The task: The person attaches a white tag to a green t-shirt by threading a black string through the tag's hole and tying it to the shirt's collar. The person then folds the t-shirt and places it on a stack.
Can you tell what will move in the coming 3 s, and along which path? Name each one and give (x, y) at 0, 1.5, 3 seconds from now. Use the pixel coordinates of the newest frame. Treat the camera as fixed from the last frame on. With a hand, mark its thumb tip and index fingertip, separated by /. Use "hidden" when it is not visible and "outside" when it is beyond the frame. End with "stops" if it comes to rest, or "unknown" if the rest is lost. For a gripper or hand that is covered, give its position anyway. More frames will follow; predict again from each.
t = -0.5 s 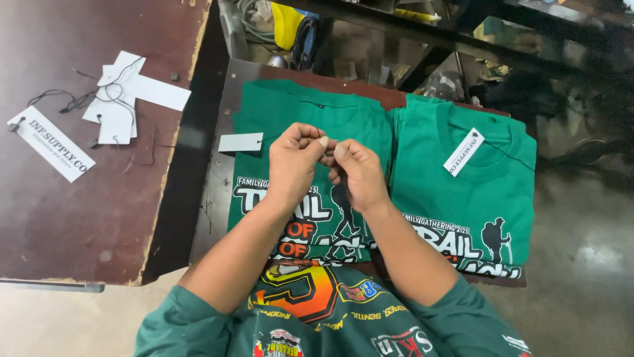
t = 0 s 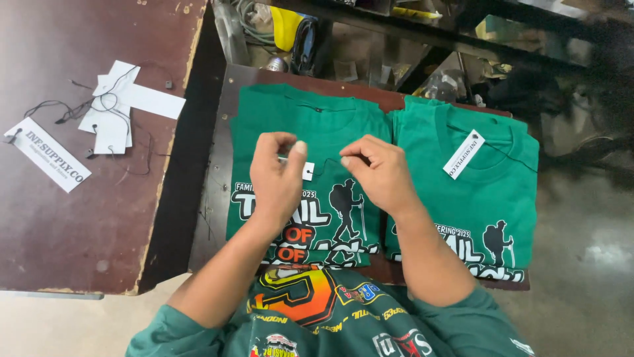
left hand: (299, 144)/(293, 140) (302, 113)/(303, 114) (315, 109)/(309, 113)
right hand: (342, 157)/(340, 157) (320, 111)/(322, 109) (327, 106)/(325, 110)

